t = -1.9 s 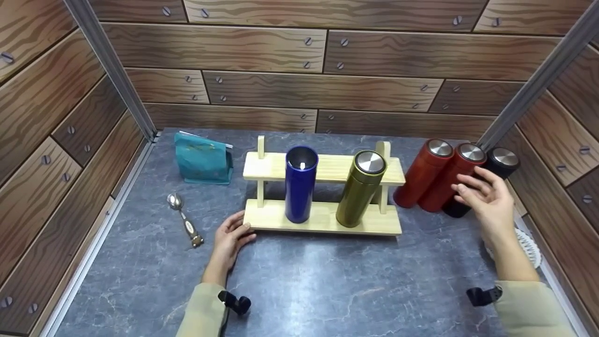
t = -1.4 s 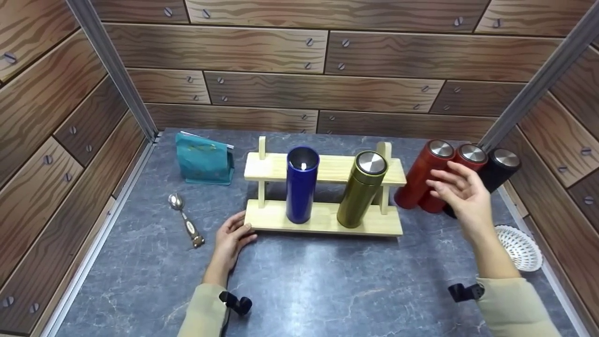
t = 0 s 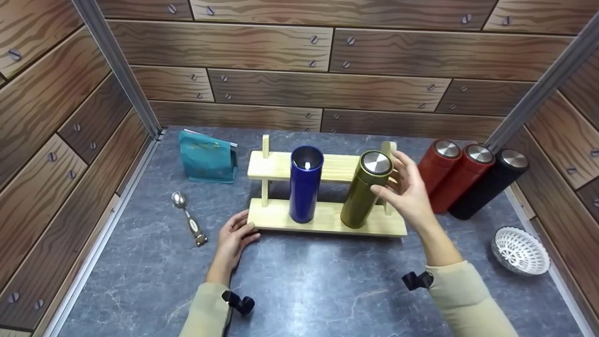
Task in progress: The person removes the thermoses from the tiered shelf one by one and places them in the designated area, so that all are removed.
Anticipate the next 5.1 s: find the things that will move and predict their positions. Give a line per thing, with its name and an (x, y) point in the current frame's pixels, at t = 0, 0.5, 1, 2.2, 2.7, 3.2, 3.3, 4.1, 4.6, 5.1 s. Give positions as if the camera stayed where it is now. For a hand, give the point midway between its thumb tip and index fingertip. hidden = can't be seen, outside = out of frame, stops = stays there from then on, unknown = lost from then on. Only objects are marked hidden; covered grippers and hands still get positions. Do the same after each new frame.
gold thermos: (365, 190) (365, 189) (368, 191) (408, 198) (433, 200) (445, 197) (445, 197) (438, 200) stops
right hand: (389, 174) (381, 173) (384, 177) (430, 182) (458, 185) (469, 184) (468, 184) (460, 183) (458, 187) (457, 191)

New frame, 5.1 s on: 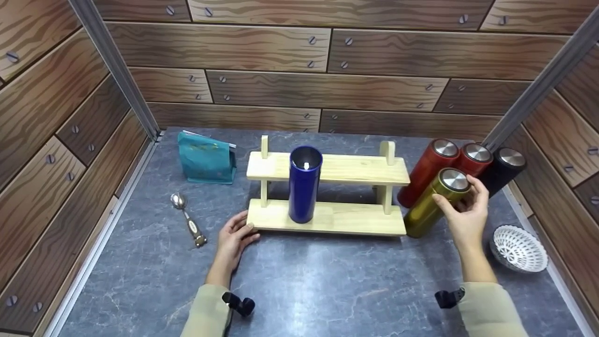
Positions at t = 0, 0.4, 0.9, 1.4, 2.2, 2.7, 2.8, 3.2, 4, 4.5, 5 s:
right hand: (455, 190) (461, 192) (466, 204) (463, 214) (440, 214) (412, 211) (405, 210) (386, 204) (352, 188) (334, 180) (321, 172)

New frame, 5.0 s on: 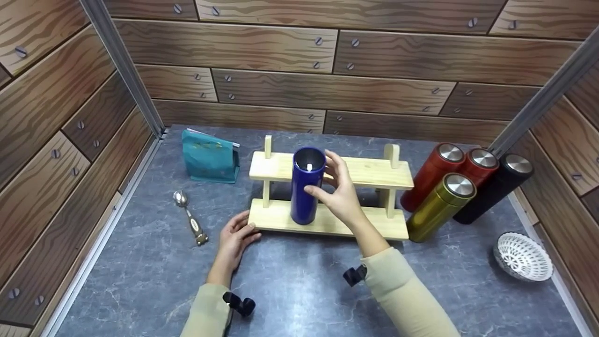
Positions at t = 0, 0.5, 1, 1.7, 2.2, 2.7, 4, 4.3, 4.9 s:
blue thermos: (306, 186) (306, 186) (309, 188) (332, 199) (349, 205) (369, 211) (432, 231) (449, 238) (470, 234)
right hand: (324, 174) (318, 173) (322, 177) (346, 184) (365, 193) (388, 201) (456, 224) (472, 231) (495, 226)

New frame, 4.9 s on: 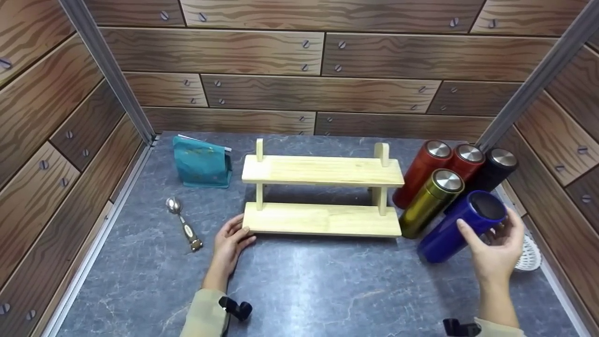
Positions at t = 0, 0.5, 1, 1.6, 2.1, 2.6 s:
blue thermos: (461, 227) (466, 217) (463, 208) stops
right hand: (483, 219) (489, 206) (484, 195) (482, 194) (485, 201) (487, 217)

